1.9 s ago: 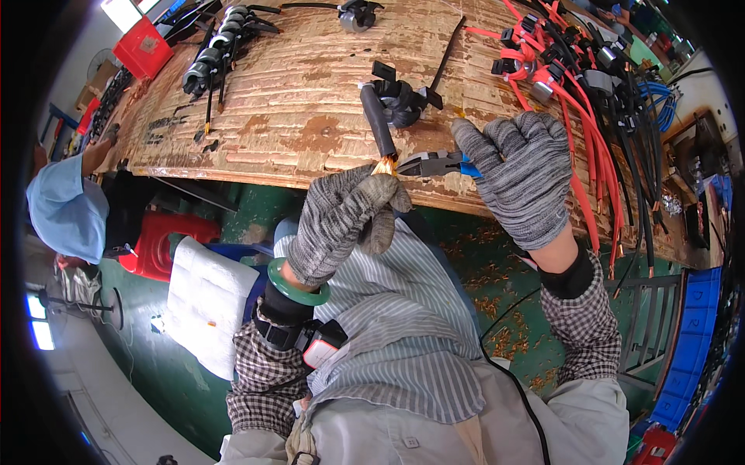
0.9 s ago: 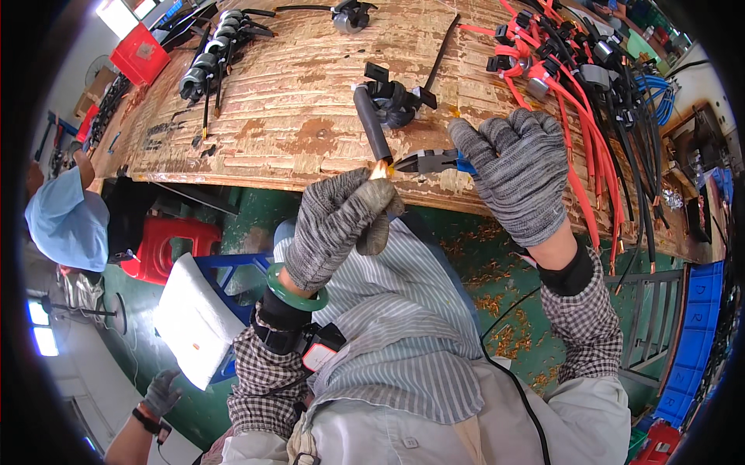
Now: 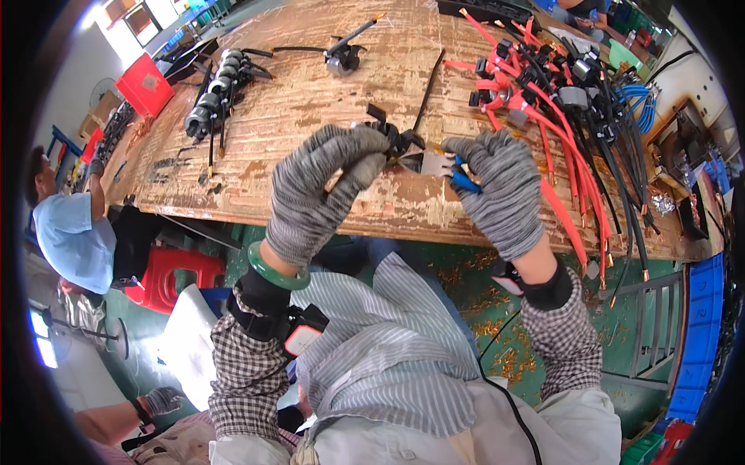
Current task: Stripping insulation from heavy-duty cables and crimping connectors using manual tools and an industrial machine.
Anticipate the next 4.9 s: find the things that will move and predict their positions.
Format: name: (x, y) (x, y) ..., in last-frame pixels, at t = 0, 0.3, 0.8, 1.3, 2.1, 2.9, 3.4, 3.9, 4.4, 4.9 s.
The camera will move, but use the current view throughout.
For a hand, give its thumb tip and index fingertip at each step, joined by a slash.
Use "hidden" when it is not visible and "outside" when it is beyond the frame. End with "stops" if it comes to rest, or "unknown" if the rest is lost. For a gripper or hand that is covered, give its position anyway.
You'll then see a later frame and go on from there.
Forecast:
blue-handled cutting pliers: (449, 167) (443, 173) (450, 153) (440, 129) (431, 119) (521, 271) (499, 378) hidden hidden hidden
short black cable assembly with sensor: (390, 139) (381, 139) (383, 146) (370, 148) (372, 149) (391, 146) (413, 156) (433, 145) (447, 136) (488, 157)
red plastic stool: hidden hidden hidden hidden hidden hidden hidden (447, 343) (478, 364) (501, 375)
left hand: (374, 163)/(381, 144) (372, 195)/(395, 175) (366, 136)/(371, 120) (352, 107)/(362, 103) (369, 105)/(372, 96) (397, 182)/(405, 162) (414, 202)/(435, 190) (455, 171)/(461, 172) (474, 166)/(463, 166) (524, 148)/(499, 149)
right hand: (451, 178)/(453, 147) (448, 183)/(446, 151) (447, 165)/(452, 130) (449, 132)/(445, 84) (459, 129)/(447, 79) (505, 275)/(497, 267) (507, 363)/(499, 366) (440, 345)/(438, 352) (443, 374)/(441, 377) (469, 394)/(465, 392)

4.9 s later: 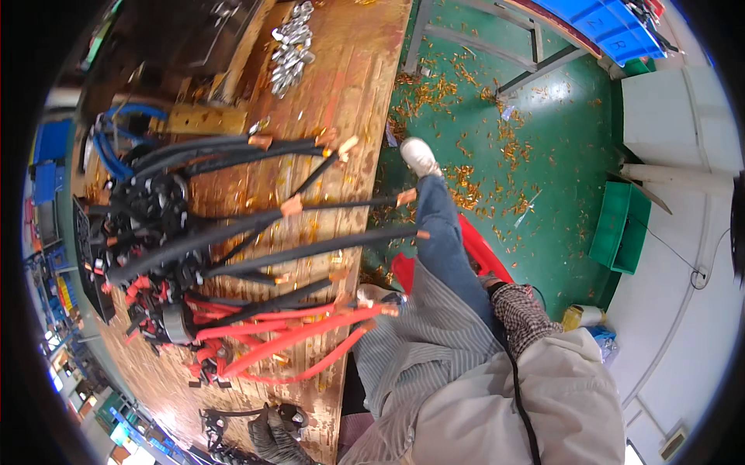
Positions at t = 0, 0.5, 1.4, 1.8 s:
short black cable assembly with sensor: (285, 416) hidden hidden (271, 425)
red plastic stool: (463, 250) (470, 179) hidden hidden
left hand: (275, 415)/(278, 414) (213, 354)/(213, 357) (220, 411)/(227, 409) outside
right hand: (469, 297)/(468, 292) (490, 226)/(485, 222) (472, 118)/(458, 113) (436, 96)/(418, 91)

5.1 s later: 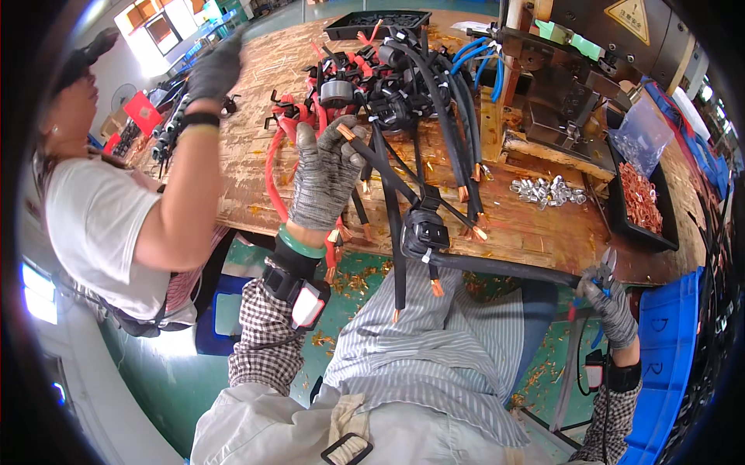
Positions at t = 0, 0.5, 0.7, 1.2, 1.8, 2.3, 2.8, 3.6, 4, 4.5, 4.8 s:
blue-handled cutting pliers: (600, 285) (620, 281) (566, 222) (556, 205) (586, 292) (600, 268) (602, 279) (580, 255) (577, 272) (581, 259) (616, 260)
long thick black cable assembly with sensor: (454, 262) (442, 241) (399, 187) (402, 178) (447, 181) (448, 185) (446, 190) (452, 191) (459, 190) (442, 184) (450, 188)
left hand: (305, 125)/(346, 119) (300, 103)/(310, 104) (255, 81)/(263, 72) (501, 234)/(512, 193) (572, 250)/(572, 233) (577, 242)/(571, 228) (578, 237)/(572, 232) (578, 244)/(572, 241) (580, 241)/(575, 239) (583, 239)/(573, 242) (580, 262)/(587, 234)
right hand: (586, 287)/(583, 288) (599, 283)/(592, 276) (545, 236)/(545, 217) (549, 205)/(532, 218) (578, 286)/(564, 285) (592, 249)/(582, 251) (591, 257)/(600, 249) (581, 246)/(592, 237) (556, 270)/(555, 265) (571, 245)/(583, 225) (608, 248)/(597, 245)

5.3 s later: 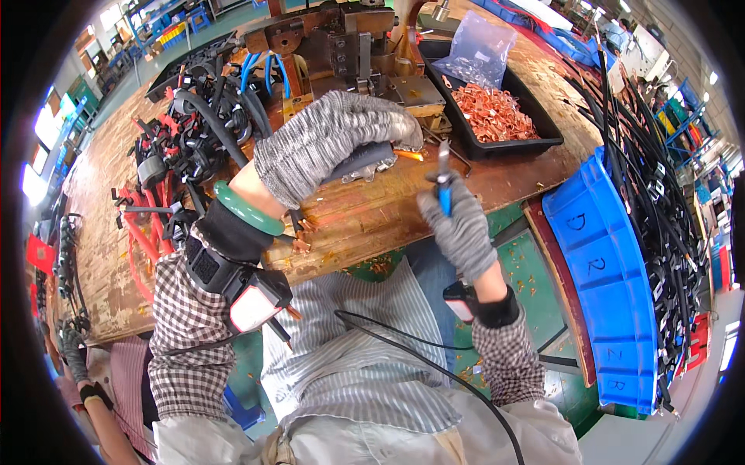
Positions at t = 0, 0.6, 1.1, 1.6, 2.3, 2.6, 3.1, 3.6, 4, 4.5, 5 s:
blue-handled cutting pliers: (445, 188) (418, 196) (426, 194) (414, 197) (414, 218) (418, 201) (462, 206) (460, 221) (463, 221) (429, 185) (256, 119)
long thick black cable assembly with sensor: (186, 232) (195, 244) (206, 241) (203, 249) (209, 245) (196, 251) (190, 244) (294, 231) (173, 228) (211, 233) (189, 247)
left hand: (396, 146)/(407, 136) (387, 153)/(415, 143) (407, 144)/(415, 143) (397, 146)/(419, 142) (408, 144)/(422, 144) (425, 178)/(410, 158) (397, 169)/(385, 145) (408, 220)/(372, 241) (398, 148)/(403, 135) (367, 160)/(371, 129) (215, 178)/(202, 163)
right hand: (420, 197)/(434, 183) (396, 216)/(424, 187) (414, 208)/(441, 193) (393, 215)/(418, 198) (408, 226)/(388, 259) (398, 206)/(421, 199) (458, 205)/(433, 205) (435, 240)/(414, 221) (455, 225)/(420, 218) (401, 189)/(378, 173) (483, 167)/(413, 120)

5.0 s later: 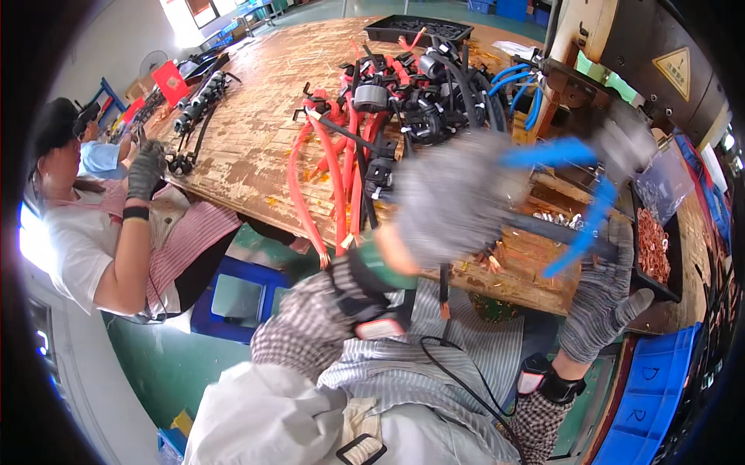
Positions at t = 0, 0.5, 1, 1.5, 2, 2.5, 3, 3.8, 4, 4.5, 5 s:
blue-handled cutting pliers: (594, 172) (388, 144) (266, 150) stops
long thick black cable assembly with sensor: (390, 189) (433, 200) (450, 204) (450, 222) (442, 228) (429, 224) (443, 233) (465, 133) (460, 117) (517, 159) (507, 131)
left hand: (502, 168)/(491, 145) (233, 130)/(227, 134) (538, 266)/(554, 218) (531, 298)/(555, 276) (501, 319)/(535, 320) (512, 305)/(535, 298) (429, 167)/(420, 121) (399, 60)/(369, 22) (396, 62)/(388, 42) (411, 86)/(411, 59) (468, 264)/(477, 244)
right hand: (650, 290)/(626, 227) (628, 285)/(620, 238) (613, 267)/(621, 233) (575, 318)/(583, 304) (557, 347)/(544, 377) (551, 331)/(560, 338) (565, 342)/(548, 358) (612, 289)/(599, 300) (617, 222)/(598, 234) (589, 208)/(572, 232) (548, 397)/(542, 397)

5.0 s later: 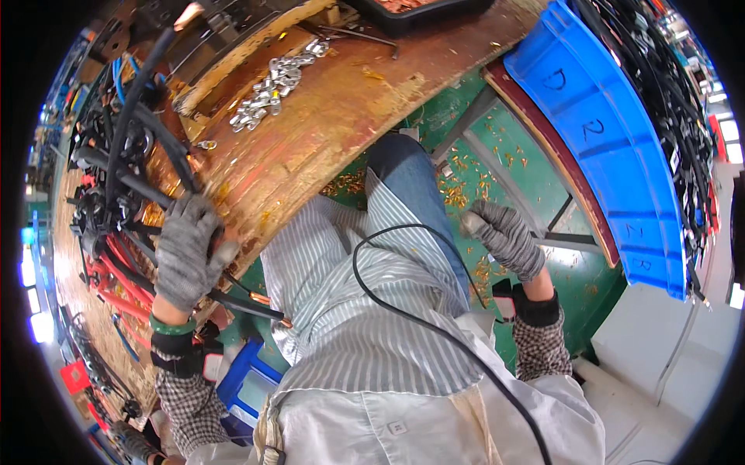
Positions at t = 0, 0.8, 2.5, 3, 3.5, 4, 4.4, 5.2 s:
long thick black cable assembly with sensor: (119, 145) hidden (101, 247) (121, 214) (119, 196) (124, 185) (116, 189) (109, 192)
left hand: (235, 242)/(220, 221) (159, 303)/(157, 294) (148, 177)/(137, 148) (225, 194)/(226, 159) (240, 154)/(246, 132) (224, 127)/(235, 102) (211, 120)/(215, 100) (209, 144)/(213, 99)
right hand: (469, 220)/(468, 221) (445, 284)/(445, 274) (224, 151)/(173, 105) (275, 191)/(269, 171) (396, 4)/outside (384, 7)/(378, 3) outside (349, 68)/(342, 61)

